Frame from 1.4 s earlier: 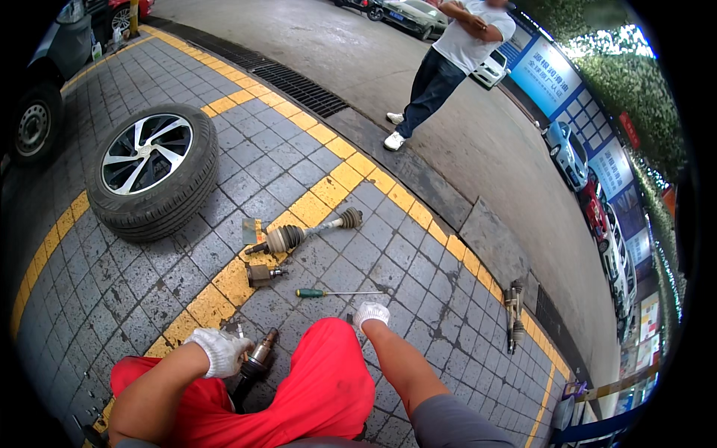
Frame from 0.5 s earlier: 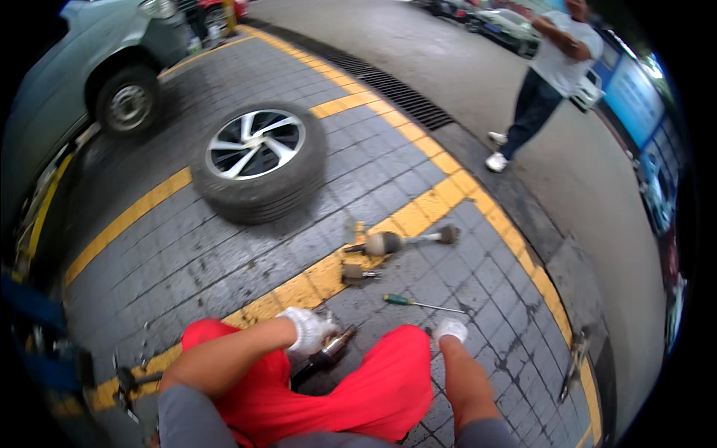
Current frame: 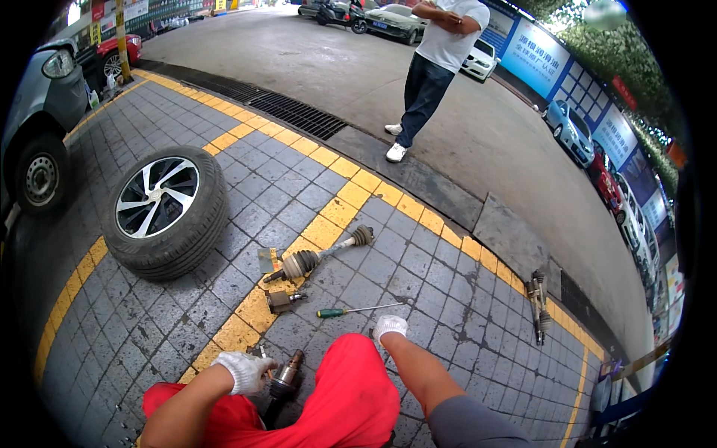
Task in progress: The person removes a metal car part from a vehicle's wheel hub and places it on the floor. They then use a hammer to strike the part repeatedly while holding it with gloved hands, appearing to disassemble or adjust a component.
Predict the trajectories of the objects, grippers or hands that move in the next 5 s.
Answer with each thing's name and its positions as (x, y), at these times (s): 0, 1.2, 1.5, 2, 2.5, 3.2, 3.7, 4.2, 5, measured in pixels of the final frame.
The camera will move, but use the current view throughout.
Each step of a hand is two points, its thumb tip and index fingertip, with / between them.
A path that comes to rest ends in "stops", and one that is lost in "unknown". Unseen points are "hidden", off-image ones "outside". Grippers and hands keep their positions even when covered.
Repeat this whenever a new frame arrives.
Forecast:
yellow-handled wire brush: hidden hidden hidden hidden hidden hidden hidden (371, 330) (384, 343)
cigarette: (263, 352) (265, 356) (281, 332) (332, 407) (322, 405) (294, 344) (280, 371) (222, 332) outside
left hand: (265, 381)/(274, 366) (265, 384)/(274, 369) (271, 358)/(292, 338) (291, 429)/(320, 405) (284, 441)/(324, 424) (272, 387)/(298, 353) (270, 395)/(282, 385) (241, 349)/(233, 309) (331, 434)/(336, 415)
right hand: (380, 327)/(382, 326) (381, 325)/(384, 324) (379, 328)/(385, 326) (380, 324)/(389, 320) (381, 322)/(388, 319) (381, 324)/(390, 319) (375, 325)/(383, 321) (380, 325)/(383, 324) (391, 356)/(393, 352)

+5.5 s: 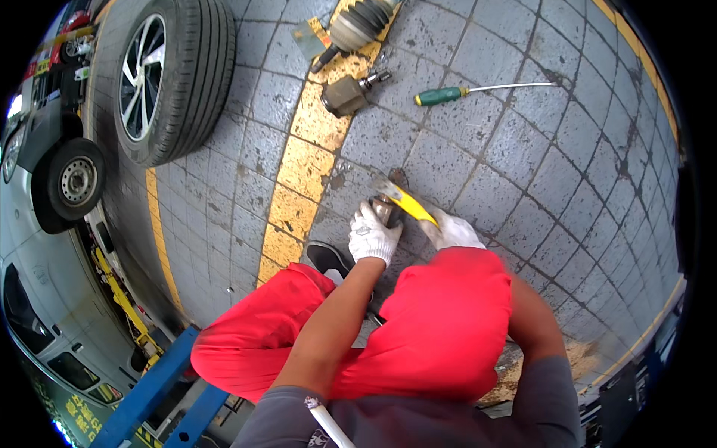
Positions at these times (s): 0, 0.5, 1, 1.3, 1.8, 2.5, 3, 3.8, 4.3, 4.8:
drive axle with black shaft and shiny joint: (382, 211) (387, 210) (388, 210) (389, 211) (390, 213) (389, 211) (388, 210) (389, 214) (376, 209) (370, 230)
yellow-handled wire brush: (409, 204) (398, 193) (428, 191) (405, 199) (385, 192) (421, 212) (443, 219) (409, 204) (536, 160) (531, 158)
left hand: (400, 227)/(361, 202) (402, 225)/(369, 203) (404, 230)/(372, 205) (405, 228)/(374, 203) (404, 230)/(372, 207) (404, 230)/(372, 205) (403, 231)/(373, 208) (401, 229)/(370, 204) (392, 229)/(364, 199) (373, 258)/(354, 246)
right hand: (424, 223)/(434, 213) (413, 210)/(425, 204) (437, 212)/(450, 205) (417, 214)/(428, 202) (397, 211)/(411, 204) (434, 228)/(443, 219) (452, 238)/(462, 230) (420, 220)/(429, 214) (517, 185)/(535, 176) (512, 180)/(532, 172)

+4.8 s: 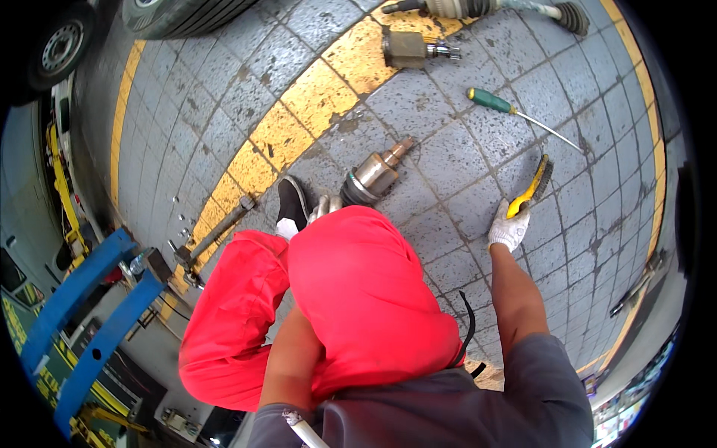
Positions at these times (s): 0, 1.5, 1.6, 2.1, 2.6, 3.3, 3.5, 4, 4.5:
drive axle with black shaft and shiny joint: (361, 188) (323, 237) (334, 225) (341, 225) (340, 194) (347, 208) (354, 202) (353, 194) (391, 168)
yellow-handled wire brush: (529, 192) (558, 180) (558, 182) (550, 186) (548, 196) (562, 182) (601, 138) (423, 162) (414, 162)
left hand: (348, 216)/(334, 197) (354, 254)/(329, 240) (364, 240)/(340, 219) (387, 215)/(358, 189) (377, 184)/(353, 146) (396, 182)/(369, 152) (380, 172)/(359, 152) (388, 177)/(372, 148) (399, 178)/(372, 151)
right hand: (504, 200)/(522, 203) (536, 184)/(547, 193) (537, 185)/(548, 195) (530, 192)/(545, 199) (526, 199)/(542, 208) (540, 201)/(544, 200) (594, 160)/(593, 165) (416, 178)/(421, 181) (411, 171)/(416, 174)

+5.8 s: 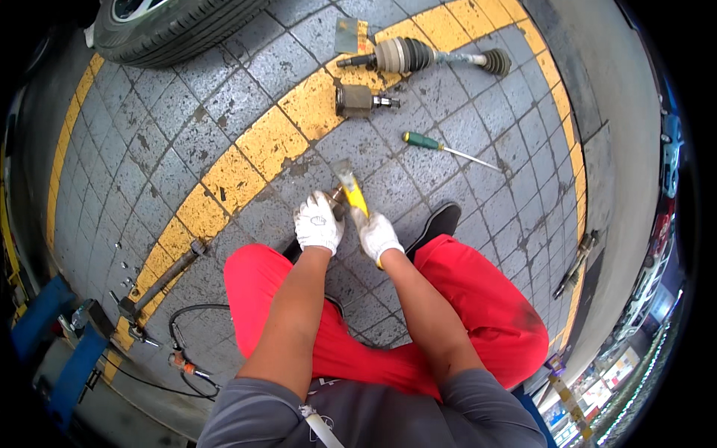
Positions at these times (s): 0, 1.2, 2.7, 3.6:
drive axle with black shaft and shiny joint: (330, 205) (334, 209) (338, 213) (364, 216)
yellow-handled wire brush: (355, 198) (359, 184) (398, 161) (462, 232)
cigarette: (322, 430) (322, 430) (322, 430) (369, 381)
left hand: (339, 214)/(317, 195) (340, 217)/(317, 200) (345, 219)/(325, 200) (400, 344)/(412, 311)
right hand: (354, 209)/(363, 217) (356, 191)/(362, 206) (395, 167)/(400, 186) (450, 246)/(463, 244)

